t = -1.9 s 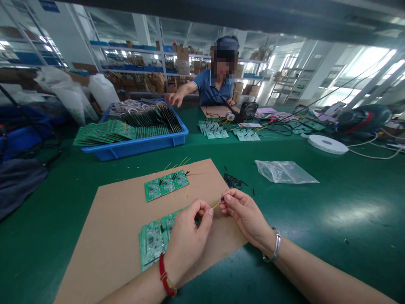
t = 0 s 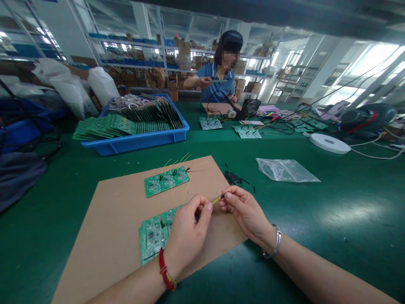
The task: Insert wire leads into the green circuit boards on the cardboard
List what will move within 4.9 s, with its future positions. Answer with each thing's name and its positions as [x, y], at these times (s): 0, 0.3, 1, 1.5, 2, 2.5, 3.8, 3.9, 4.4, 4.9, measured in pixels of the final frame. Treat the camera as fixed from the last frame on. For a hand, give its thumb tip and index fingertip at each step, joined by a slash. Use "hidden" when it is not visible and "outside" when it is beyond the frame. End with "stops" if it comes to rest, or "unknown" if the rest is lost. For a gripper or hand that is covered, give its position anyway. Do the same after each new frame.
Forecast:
green circuit board with yellow leads: [167, 231] [167, 232] [164, 231] [174, 232] [173, 227] [173, 227] [172, 227] [170, 229] [171, 191] [170, 186]
small black tubing sleeve: [222, 196] [222, 197] [214, 203] [203, 209] [201, 207] [200, 208] hidden hidden [193, 180] [192, 176]
left hand: [212, 202]/[210, 215] [211, 203]/[210, 215] [210, 206]/[213, 203] [165, 223]/[168, 211] [162, 246]/[161, 214] [160, 244]/[161, 214] [166, 246]/[163, 215] [166, 245]/[162, 214] [164, 205]/[160, 187] [159, 200]/[156, 192]
right hand: [225, 194]/[224, 195] [225, 195]/[224, 195] [218, 204]/[209, 203] [217, 197]/[209, 199] [213, 194]/[209, 191] [198, 210]/[197, 196] [188, 211]/[191, 213] [185, 222]/[178, 216] [183, 267]/[176, 272] [189, 256]/[177, 262]

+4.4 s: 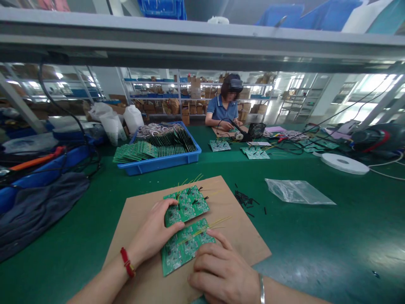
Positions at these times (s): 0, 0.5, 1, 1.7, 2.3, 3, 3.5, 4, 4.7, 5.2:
small black tubing sleeve: hidden hidden hidden hidden [261, 190] [208, 213] [207, 215] stops
left hand: [181, 221]/[178, 204] [178, 215]/[175, 208] [188, 233]/[189, 241] [188, 232]/[187, 242] [192, 233]/[191, 238] [191, 229]/[192, 237] [194, 225]/[195, 234] stops
right hand: [201, 279]/[194, 284] [205, 270]/[195, 274] [258, 188]/[254, 185] [261, 198]/[261, 200] [262, 195]/[258, 191] [208, 207]/[208, 211] [209, 211]/[209, 212] stops

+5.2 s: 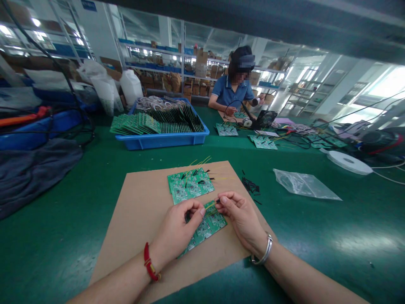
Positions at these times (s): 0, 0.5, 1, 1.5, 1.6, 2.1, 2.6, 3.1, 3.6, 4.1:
green circuit board with yellow leads: [202, 226] [201, 228] [198, 232] [197, 232] [198, 232] [200, 227] [195, 227] [201, 232] [188, 228] [187, 228]
small black tubing sleeve: [217, 200] [211, 210] [200, 223] [197, 227] [196, 227] [192, 227] [188, 226] [194, 230] hidden hidden
small black tubing sleeve: hidden hidden hidden hidden hidden hidden hidden hidden [255, 186] [238, 203]
left hand: [205, 208]/[205, 218] [206, 210]/[207, 218] [197, 227]/[205, 212] [189, 216]/[199, 216] [197, 223]/[207, 218] [191, 253]/[190, 214] [181, 242]/[186, 212] [206, 272]/[218, 271] [215, 216]/[217, 214] [217, 209]/[218, 214]
right hand: [220, 197]/[218, 198] [212, 206]/[212, 207] [205, 215]/[196, 211] [212, 210]/[201, 216] [212, 209]/[201, 215] [255, 174]/[245, 173] [262, 196]/[258, 195] [262, 200]/[259, 202] [262, 195]/[255, 189] [238, 199]/[236, 202]

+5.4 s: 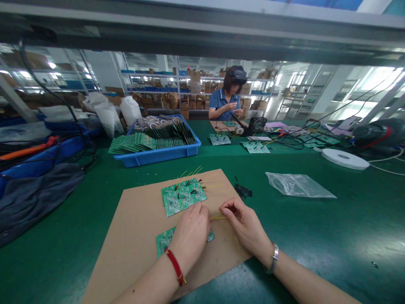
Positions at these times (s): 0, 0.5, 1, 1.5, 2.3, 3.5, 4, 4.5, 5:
left hand: [207, 215]/[208, 222] [202, 217]/[206, 222] [203, 216]/[207, 223] [208, 217]/[209, 223] [207, 218]/[208, 224] [206, 215]/[207, 222] [204, 217]/[206, 223] [200, 216]/[203, 218] [219, 216]/[219, 223]

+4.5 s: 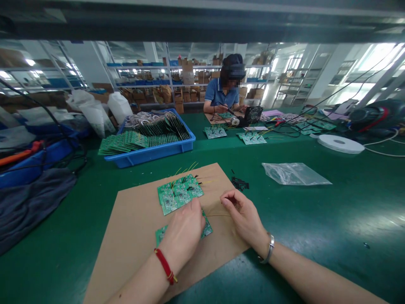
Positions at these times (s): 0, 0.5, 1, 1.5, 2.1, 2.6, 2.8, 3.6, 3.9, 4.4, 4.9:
small black tubing sleeve: [222, 200] [221, 200] [219, 203] [219, 205] [220, 205] [220, 205] [220, 205] [219, 208] [219, 209] [210, 216] hidden
left hand: [197, 213]/[200, 214] [215, 212]/[216, 218] [214, 210]/[214, 221] [215, 210]/[216, 219] [216, 212]/[218, 220] [216, 213]/[218, 220] [216, 213]/[217, 221] [216, 215]/[217, 221] [216, 215]/[216, 221] [209, 218]/[211, 207] [208, 218]/[215, 211]
right hand: [223, 198]/[221, 202] [222, 198]/[222, 201] [220, 200]/[221, 204] [220, 201]/[221, 205] [221, 200]/[221, 205] [220, 199]/[222, 206] [221, 199]/[223, 206] [218, 201]/[223, 207] [217, 203]/[222, 209] [209, 216]/[211, 217] [216, 207]/[207, 207]

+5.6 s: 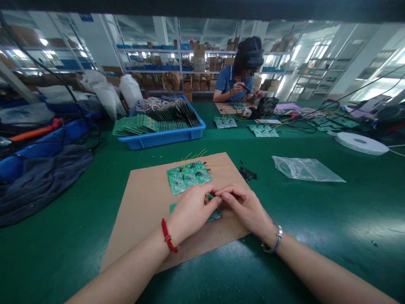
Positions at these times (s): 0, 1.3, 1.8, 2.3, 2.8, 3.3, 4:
green circuit board with yellow leads: [190, 212] [209, 210] [201, 211] [200, 209] [196, 210] stops
left hand: [220, 197]/[222, 199] [224, 202]/[225, 202] [227, 204]/[234, 204] [233, 208]/[240, 207] [229, 201]/[232, 202] [230, 199]/[234, 198] [230, 201]/[234, 202]
right hand: [222, 194]/[215, 196] [228, 204]/[227, 200] [239, 196]/[239, 202] [254, 175]/[259, 178] [261, 182]/[260, 185] [260, 182]/[256, 180] [258, 180]/[258, 181]

